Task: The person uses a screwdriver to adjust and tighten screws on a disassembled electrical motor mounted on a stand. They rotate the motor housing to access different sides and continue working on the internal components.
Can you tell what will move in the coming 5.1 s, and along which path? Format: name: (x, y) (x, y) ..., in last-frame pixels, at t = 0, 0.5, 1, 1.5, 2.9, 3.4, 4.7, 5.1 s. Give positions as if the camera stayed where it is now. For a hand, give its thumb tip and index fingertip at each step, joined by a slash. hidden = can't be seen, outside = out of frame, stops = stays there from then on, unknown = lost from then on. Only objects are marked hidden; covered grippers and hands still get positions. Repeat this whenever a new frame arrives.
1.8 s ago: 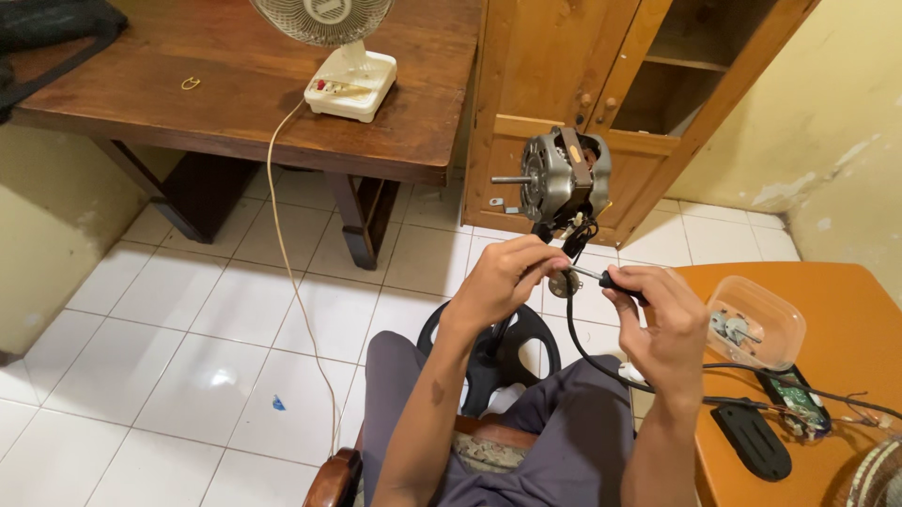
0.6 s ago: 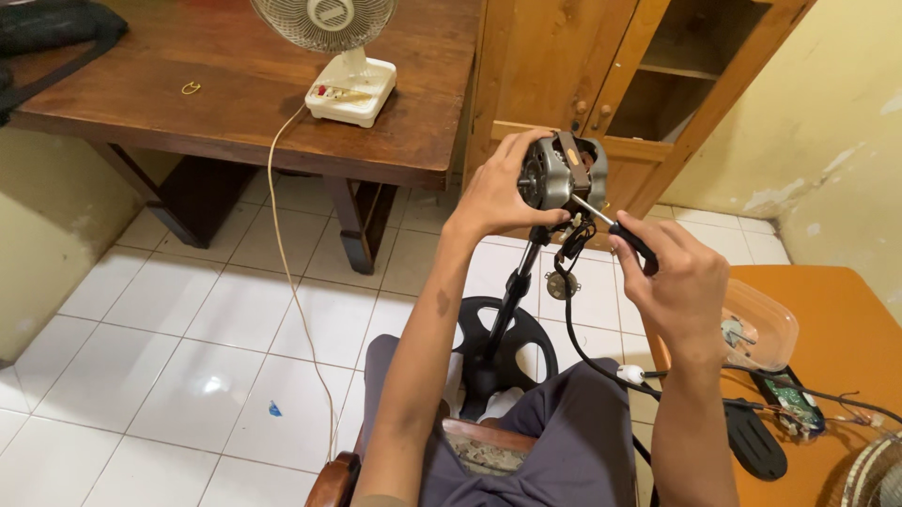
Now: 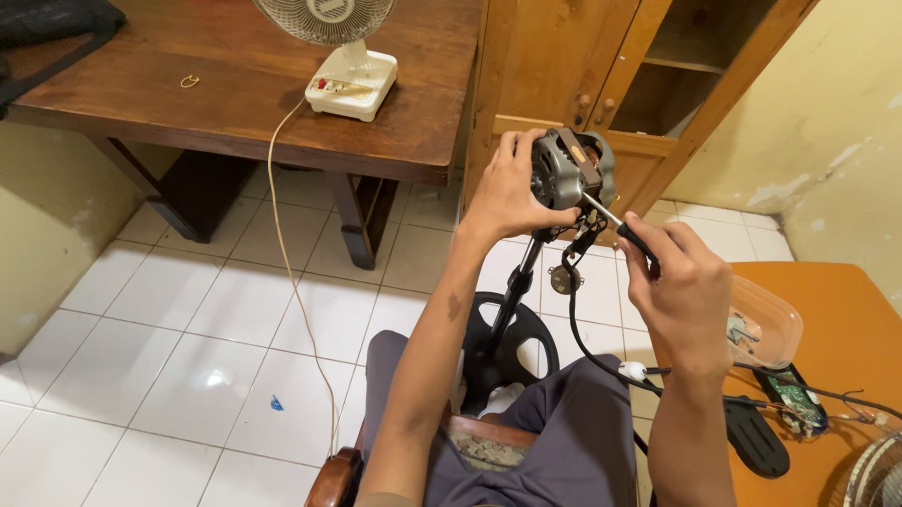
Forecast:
black-handled screwdriver: (623, 230) (621, 229) (625, 223) (628, 232) (608, 230) (632, 231) (612, 246) (603, 265)
metal fan motor on black stand: (572, 170) (572, 172) (573, 179) (577, 179) (579, 175) (577, 176) (590, 186) (588, 185)
left hand: (574, 215)/(542, 129) (575, 217)/(542, 133) (572, 222)/(546, 133) (579, 230)/(549, 130) (585, 224)/(544, 130) (580, 213)/(539, 127) (587, 175)/(573, 141) (602, 179)/(590, 161)
right hand: (620, 241)/(630, 216) (617, 239)/(625, 213) (608, 230)/(612, 202) (616, 234)/(628, 210) (602, 234)/(615, 218) (623, 234)/(641, 220) (599, 252)/(618, 234) (594, 273)/(609, 256)

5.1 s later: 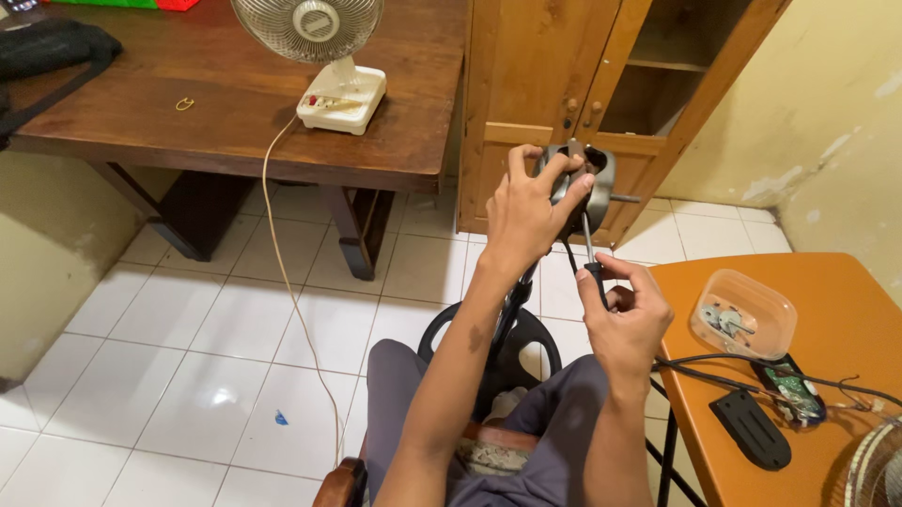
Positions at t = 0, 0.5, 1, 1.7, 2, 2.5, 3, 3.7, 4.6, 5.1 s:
black-handled screwdriver: (593, 265) (601, 248) (582, 241) (604, 244) (609, 242) (591, 272) (572, 270) (574, 270) (560, 263) (566, 260)
left hand: (587, 181)/(576, 164) (589, 185)/(577, 162) (589, 188)/(583, 173) (582, 189)/(580, 177) (581, 190)/(578, 178) (584, 216)/(562, 153) (582, 210)/(562, 152) (574, 210)/(553, 153) stops
right hand: (585, 272)/(599, 255) (591, 253)/(607, 237) (566, 251)/(585, 237) (595, 251)/(611, 230) (600, 248)/(612, 226) (578, 274)/(596, 258) (561, 270)/(575, 266) (565, 272)/(577, 263) (549, 262)/(563, 255) (556, 263)/(569, 254)

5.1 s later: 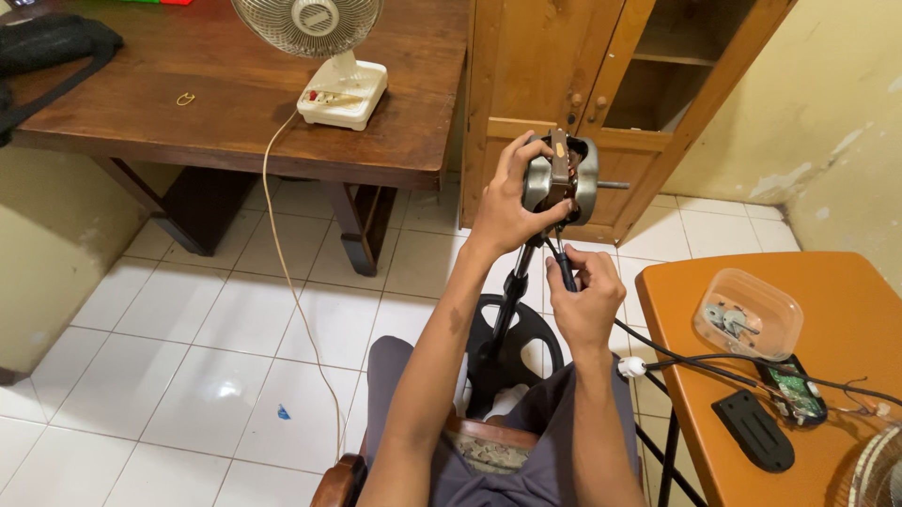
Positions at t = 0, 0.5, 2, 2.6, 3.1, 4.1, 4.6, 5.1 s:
black-handled screwdriver: (562, 258) (635, 270) (612, 212) (622, 194) (612, 246) (605, 220) (641, 232) (613, 208)
left hand: (569, 207)/(547, 149) (541, 197)/(519, 141) (576, 204)/(546, 125) (574, 209)/(536, 123) (582, 202)/(540, 120) (577, 203)/(537, 121) (547, 150)/(516, 135) (534, 145)/(515, 140)
right hand: (552, 260)/(565, 252) (620, 278)/(637, 264) (602, 219)/(609, 194) (616, 200)/(622, 179) (602, 250)/(616, 233) (597, 227)/(600, 208) (630, 239)/(647, 220) (604, 210)/(615, 192)

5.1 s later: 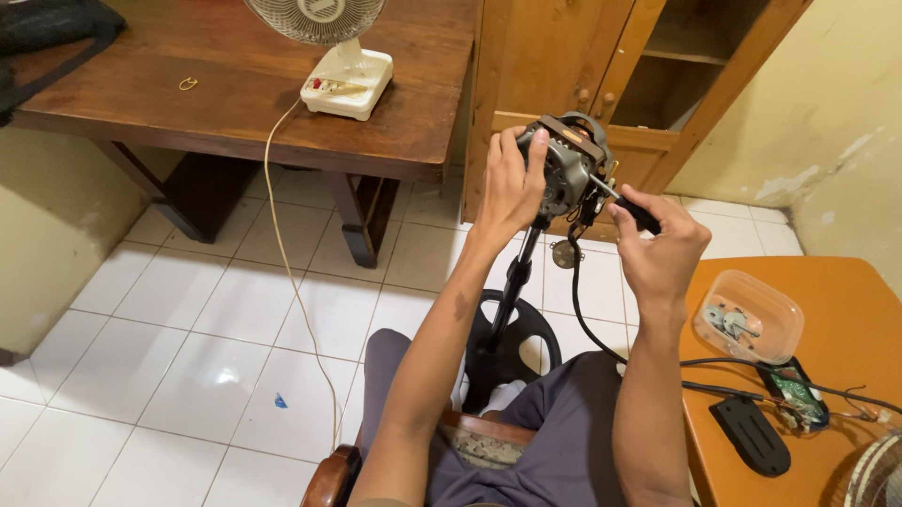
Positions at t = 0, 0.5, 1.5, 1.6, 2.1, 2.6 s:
black-handled screwdriver: (623, 203) (623, 204) (614, 227) (613, 220) (606, 222) (614, 215)
right hand: (614, 205)/(626, 187) (615, 204)/(625, 185) (604, 233)/(615, 214) (601, 220)/(613, 201) (593, 217)/(612, 206) (600, 215)/(619, 206)

